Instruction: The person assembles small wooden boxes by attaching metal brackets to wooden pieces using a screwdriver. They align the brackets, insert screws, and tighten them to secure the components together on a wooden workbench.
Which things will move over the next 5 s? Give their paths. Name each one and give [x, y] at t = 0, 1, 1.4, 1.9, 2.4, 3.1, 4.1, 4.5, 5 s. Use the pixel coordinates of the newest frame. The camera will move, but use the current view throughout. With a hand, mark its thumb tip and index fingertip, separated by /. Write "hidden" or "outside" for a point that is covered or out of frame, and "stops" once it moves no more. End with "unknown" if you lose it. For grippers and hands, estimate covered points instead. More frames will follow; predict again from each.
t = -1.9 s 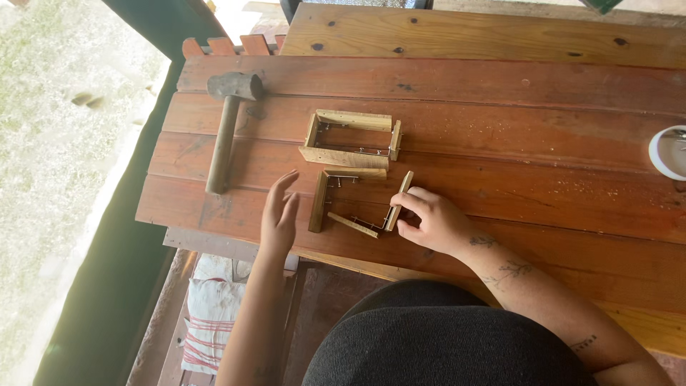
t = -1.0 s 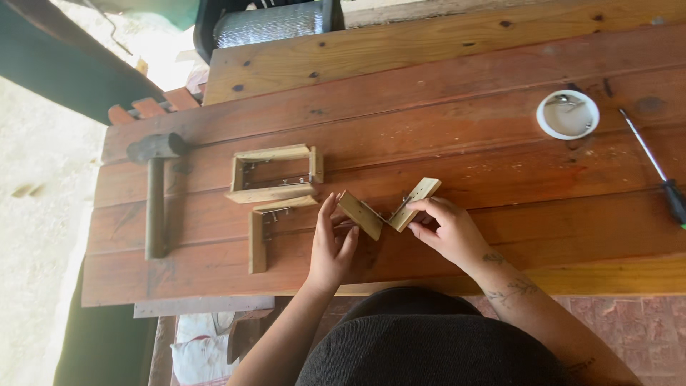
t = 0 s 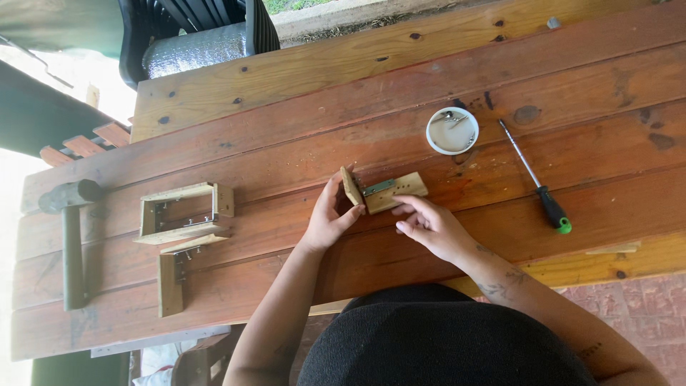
L-shaped wooden piece with metal bracket: [377, 194] [386, 198] stops
screwdriver with black and green handle: [539, 188] [551, 186] [533, 180] [494, 162] [434, 145] [428, 148] [405, 162] [405, 160] [397, 147]
left hand: [363, 207]/[350, 165] [373, 212]/[363, 175] [372, 214]/[362, 179] [374, 216]/[360, 178] stops
right hand: [400, 225]/[394, 199] [563, 203]/[570, 189] [544, 199]/[562, 185] [521, 162]/[546, 124] [433, 138]/[440, 97] [422, 154]/[420, 116] [404, 178]/[388, 148] [412, 176]/[395, 154] [376, 160]/[381, 141]

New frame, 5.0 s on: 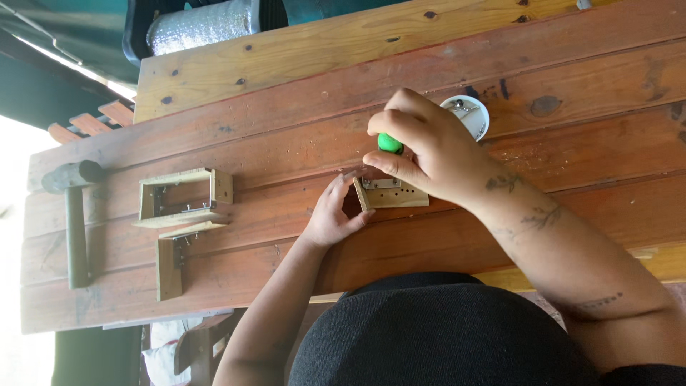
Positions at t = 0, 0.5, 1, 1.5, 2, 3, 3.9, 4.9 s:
screwdriver with black and green handle: [390, 144] [411, 134] [381, 175] [406, 142] [413, 139] [399, 156] [412, 131] [402, 150]
right hand: [367, 157]/[374, 136] [401, 138]/[387, 141] [371, 187]/[357, 193] [411, 125]/[399, 140] [413, 104]/[405, 118] [407, 146]/[382, 170] [423, 90]/[421, 98] [395, 139]/[383, 159]

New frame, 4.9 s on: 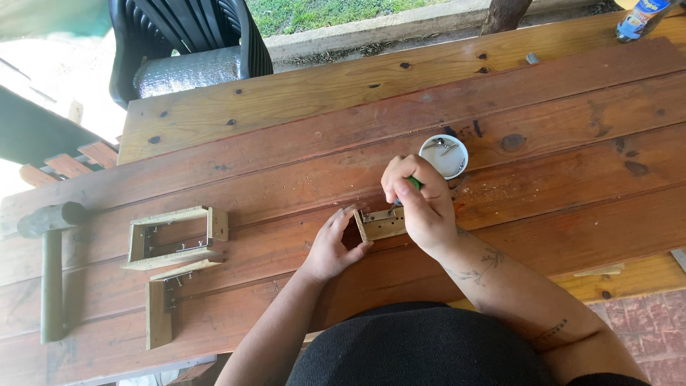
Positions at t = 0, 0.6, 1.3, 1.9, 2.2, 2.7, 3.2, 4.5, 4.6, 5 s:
screwdriver with black and green handle: [407, 189] [412, 167] [403, 175] [406, 181] [408, 185] [412, 176] [418, 180] [418, 166] [416, 165] [409, 182]
right hand: [402, 179]/[390, 197] [425, 133]/[407, 145] [402, 152]/[384, 167] [395, 209]/[411, 233] [426, 161]/[403, 176] [428, 153]/[411, 161] [442, 145]/[401, 163] [437, 130]/[407, 156] [434, 144]/[414, 138] [429, 156]/[403, 170]

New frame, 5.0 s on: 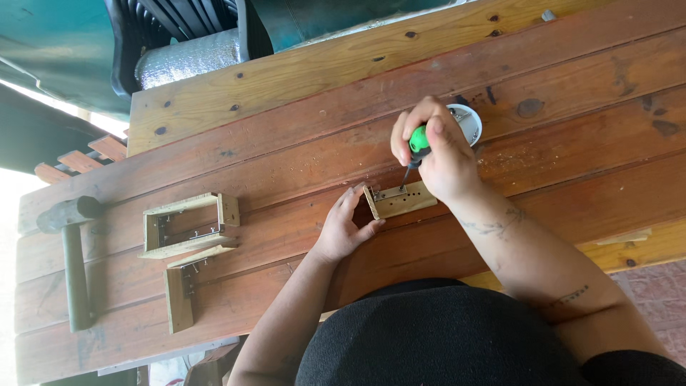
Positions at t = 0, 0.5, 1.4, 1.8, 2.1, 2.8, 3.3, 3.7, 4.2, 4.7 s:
screwdriver with black and green handle: [416, 149] [417, 146] [415, 142] [420, 137] [412, 142] [410, 140] [415, 139] [414, 142] [444, 140] [410, 183]
right hand: [437, 119]/[410, 138] [420, 131]/[412, 127] [415, 137]/[402, 109] [443, 114]/[394, 126] [413, 130]/[411, 116] [430, 124]/[394, 111] [440, 123]/[397, 104] [432, 131]/[410, 117] [427, 145]/[423, 132] [400, 193]/[412, 188]

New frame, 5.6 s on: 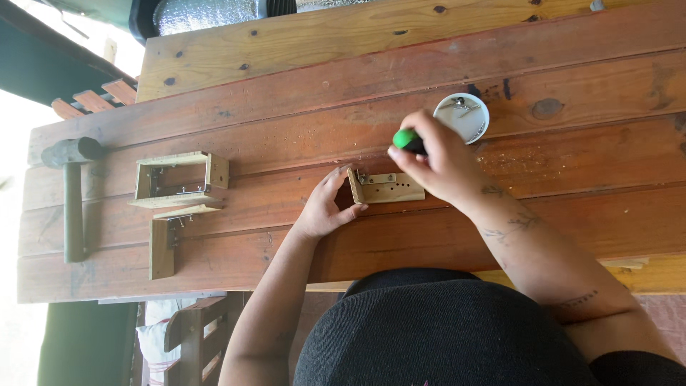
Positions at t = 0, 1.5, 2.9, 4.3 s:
screwdriver with black and green handle: [413, 143] [407, 131] [402, 129] [398, 172]
right hand: [393, 150]/[400, 129] [409, 124]/[398, 114] [425, 84]/[388, 115] [390, 176]/[387, 165]

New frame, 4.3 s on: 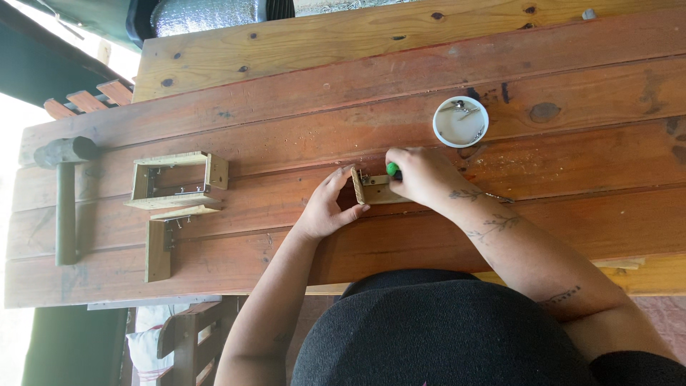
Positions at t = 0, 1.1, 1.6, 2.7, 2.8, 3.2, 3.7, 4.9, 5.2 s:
screwdriver with black and green handle: [399, 173] [506, 100] [411, 138] [383, 138] [383, 140] [380, 147] [378, 140] [411, 144] [448, 132]
left hand: [366, 208]/[355, 170] [366, 209]/[359, 170] [368, 211]/[358, 170] [371, 207]/[361, 166] [371, 207]/[361, 166] [367, 209]/[358, 172] [378, 214]/[367, 175] [385, 201]/[357, 167] [392, 210]/[363, 182]
right hand: [391, 177]/[388, 166] [487, 89]/[484, 82] [430, 121]/[416, 117] [389, 124]/[374, 119] [385, 133]/[375, 126] [380, 144]/[361, 148] [379, 133]/[368, 128] [420, 126]/[403, 121] [441, 99]/[431, 108]

